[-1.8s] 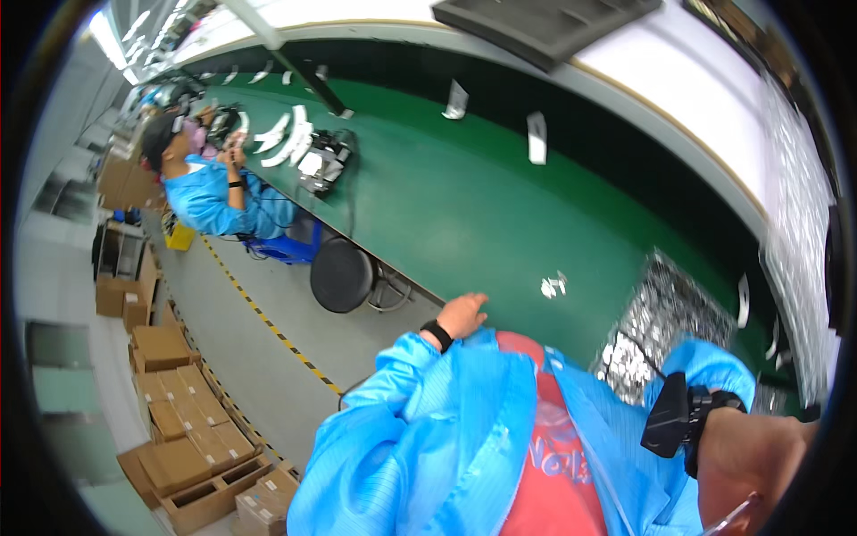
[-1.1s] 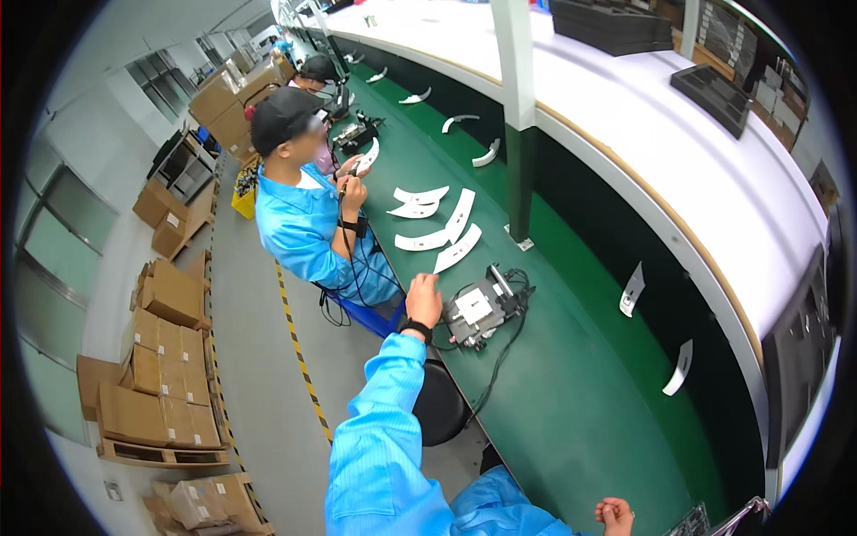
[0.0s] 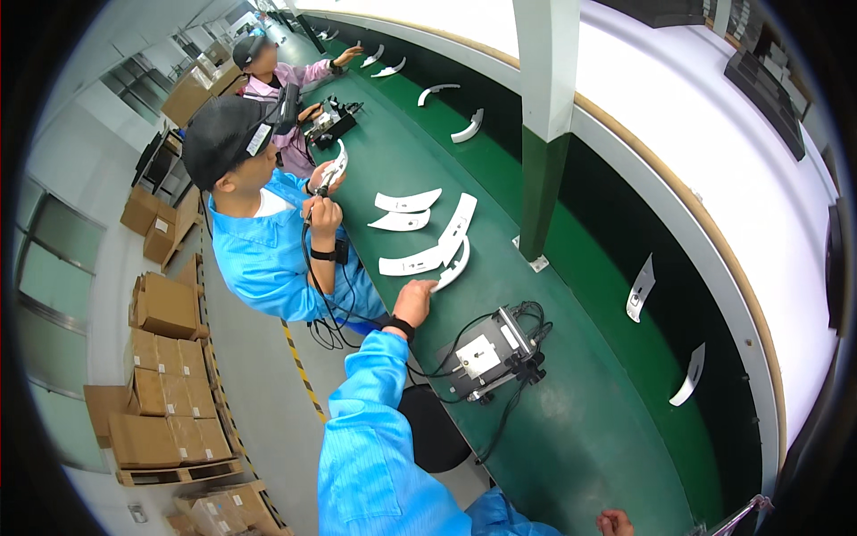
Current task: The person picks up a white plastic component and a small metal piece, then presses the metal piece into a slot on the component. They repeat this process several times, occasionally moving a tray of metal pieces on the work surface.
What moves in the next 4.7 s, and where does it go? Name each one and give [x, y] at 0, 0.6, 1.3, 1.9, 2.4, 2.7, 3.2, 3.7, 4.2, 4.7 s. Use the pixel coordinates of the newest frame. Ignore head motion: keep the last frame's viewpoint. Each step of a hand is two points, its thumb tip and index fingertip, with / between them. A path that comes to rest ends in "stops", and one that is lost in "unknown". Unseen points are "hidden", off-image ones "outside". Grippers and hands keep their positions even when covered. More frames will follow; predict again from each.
white curved plastic component: [458, 224] [463, 219] [422, 206] [354, 366] [378, 389] [382, 391] [378, 394] [379, 406] [582, 494] outside
white curved plastic component: [455, 265] [450, 295] stops
small metal piece: hidden hidden [454, 259] [454, 259] [454, 259] [447, 250] [513, 345] [580, 447] [626, 521] outside
left hand: [428, 293]/[437, 284] [458, 257]/[456, 237] [416, 217]/[425, 205] [366, 388]/[371, 371] [394, 419]/[402, 404] [400, 419]/[406, 404] [399, 419]/[403, 404] [404, 441]/[409, 419] [564, 521]/[579, 483] outside
right hand: [603, 520]/[604, 513] [598, 514]/[600, 507] [615, 418]/[615, 414] [474, 224]/[470, 222] [468, 225]/[467, 221] [461, 253]/[456, 247] [460, 251]/[461, 250] [501, 239]/[497, 237] [631, 516]/[628, 512] outside

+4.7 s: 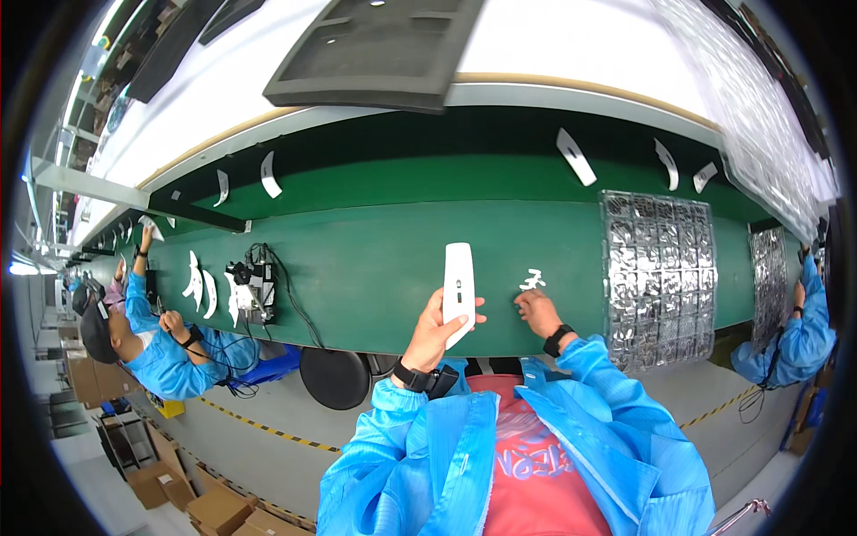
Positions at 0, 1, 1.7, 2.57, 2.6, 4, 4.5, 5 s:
white curved plastic component: [459, 291] [590, 344] [594, 262] [606, 283] [605, 283] [552, 308] [460, 301] [335, 211]
small metal piece: [477, 279] [562, 301] [576, 272] [573, 297] [573, 297] hidden hidden [382, 247]
left hand: [466, 316]/[460, 287] [533, 329]/[542, 303] [543, 277]/[540, 253] [554, 295]/[543, 257] [555, 295]/[543, 257] [551, 302]/[543, 266] [492, 281]/[491, 266] [392, 232]/[397, 212]
right hand: [521, 302]/[517, 300] [561, 295]/[563, 287] [570, 272]/[565, 271] [564, 287]/[565, 278] [564, 287]/[565, 278] [551, 280]/[552, 267] [513, 263]/[500, 265] [487, 266]/[482, 261]

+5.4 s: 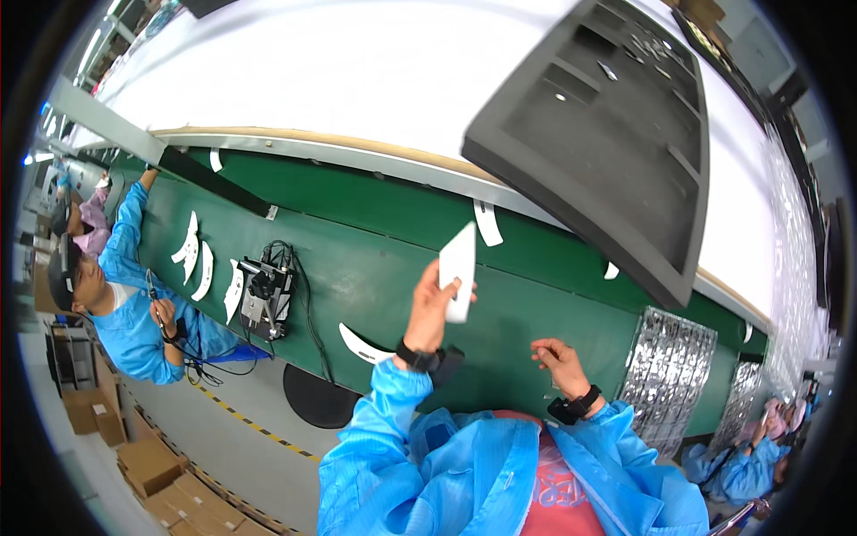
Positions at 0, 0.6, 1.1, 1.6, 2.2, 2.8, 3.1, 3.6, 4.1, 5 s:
white curved plastic component: [458, 271] [364, 189] [355, 227] stops
white curved plastic component: [363, 347] [363, 347] [363, 347] [373, 347] [466, 358] [441, 398] stops
white curved plastic component: [663, 273] [663, 273] [663, 273] [619, 258] [585, 271] [597, 248] [610, 266] [610, 266] [599, 298] [572, 357]
left hand: [458, 279]/[457, 256] [409, 183]/[406, 176] [390, 244]/[379, 221] [389, 357]/[381, 333] [475, 375]/[472, 349] [388, 343]/[386, 329] [388, 332]/[389, 329] [384, 335]/[386, 328] [410, 328]/[410, 325] [546, 371]/[553, 350]
right hand: [541, 347]/[534, 342] [500, 240]/[508, 228] [594, 290]/[599, 280] [607, 275]/[626, 265] [592, 276]/[597, 265] [599, 273]/[601, 252] [558, 301]/[559, 285] [520, 339]/[517, 329] [545, 271]/[553, 247] [587, 331]/[574, 328]

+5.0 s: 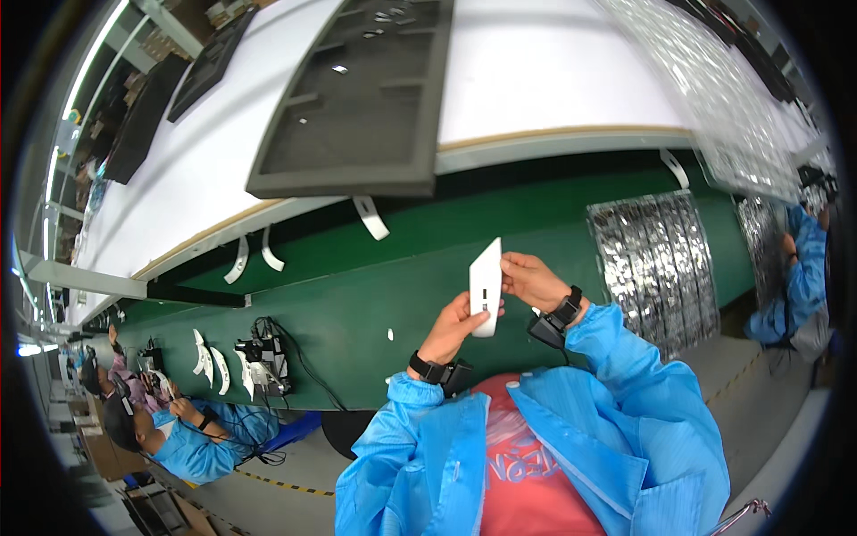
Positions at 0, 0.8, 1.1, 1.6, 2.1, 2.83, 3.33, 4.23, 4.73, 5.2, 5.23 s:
white curved plastic component: [485, 287] [504, 329] [513, 325] [549, 312] [554, 310] [557, 315] [550, 300] [425, 273] [335, 252] stops
left hand: [481, 312]/[483, 291] [493, 344]/[485, 318] [502, 337]/[493, 309] [527, 329]/[510, 291] [531, 329]/[517, 289] [529, 326]/[518, 292] [517, 311]/[509, 289] [372, 231]/[363, 222] [371, 372]/[362, 363] [425, 378]/[429, 389] [426, 377]/[432, 388]
right hand: [503, 258]/[492, 263] [541, 310]/[543, 305] [550, 304]/[548, 300] [547, 317]/[542, 308] [538, 313]/[537, 306] [534, 311]/[545, 276] [521, 302]/[525, 273] [531, 305]/[527, 298] [533, 311]/[533, 305] [428, 332]/[422, 328] [418, 332]/[412, 329]

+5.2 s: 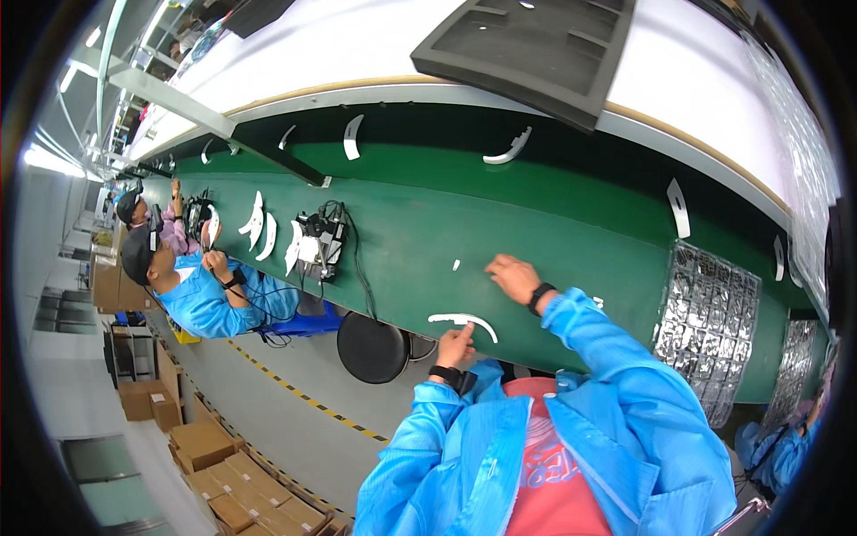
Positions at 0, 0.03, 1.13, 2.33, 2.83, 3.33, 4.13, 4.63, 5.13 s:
white curved plastic component: [465, 320] [463, 320] [526, 295] [627, 304] [626, 301] [631, 288] [658, 287] [660, 274] [639, 271]
small metal piece: [455, 265] [455, 265] [561, 297] [599, 309] hidden hidden hidden [605, 302] hidden
left hand: [470, 322]/[466, 335] [472, 321]/[469, 335] [526, 317]/[528, 294] [588, 323]/[590, 279] [586, 313]/[587, 276] [593, 306]/[590, 269] [596, 316]/[593, 271] [599, 310]/[594, 262] [588, 281]/[589, 268]
right hand: [496, 279]/[492, 272] [486, 275]/[482, 269] [566, 302]/[558, 290] [604, 312]/[606, 307] [605, 302]/[616, 282] [601, 287]/[602, 270] [607, 303]/[611, 286] [627, 288]/[608, 279] [606, 284]/[595, 284]

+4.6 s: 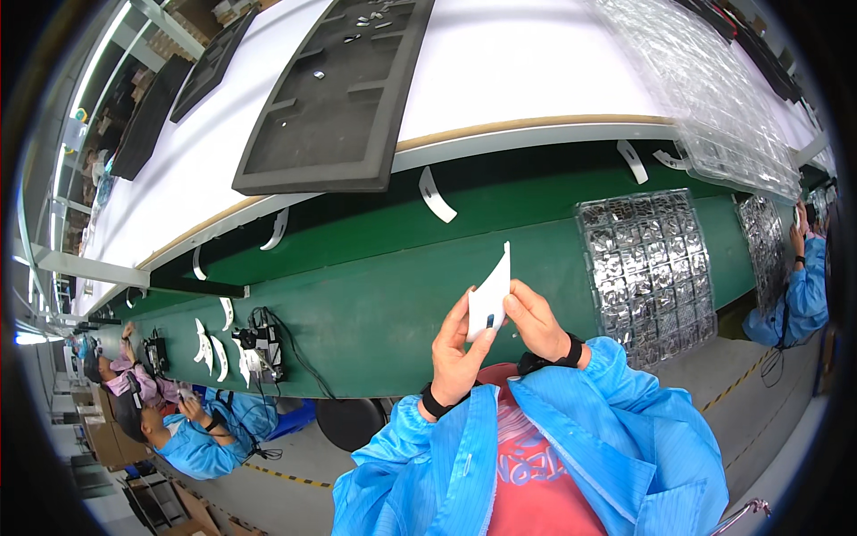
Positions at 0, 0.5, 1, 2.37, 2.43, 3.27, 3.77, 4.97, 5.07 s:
white curved plastic component: [489, 296] [479, 297] [484, 295] [470, 298] [470, 298] [418, 288] [435, 231] [463, 237] [463, 235]
small metal piece: [490, 320] hidden hidden [474, 313] [474, 313] hidden hidden [468, 250] [469, 248]
left hand: [490, 328]/[466, 287] [470, 306]/[472, 289] [485, 322]/[472, 292] [473, 323]/[460, 286] [472, 324]/[460, 286] [417, 290]/[413, 278] [429, 228]/[431, 205] [463, 261]/[448, 227] [463, 264]/[447, 229]
right hand: [506, 298]/[488, 294] [490, 300]/[481, 303] [485, 310]/[480, 295] [480, 294]/[470, 299] [481, 294]/[470, 299] [487, 308]/[481, 304] [532, 264]/[528, 261] [489, 247]/[486, 233] [479, 250]/[476, 234]

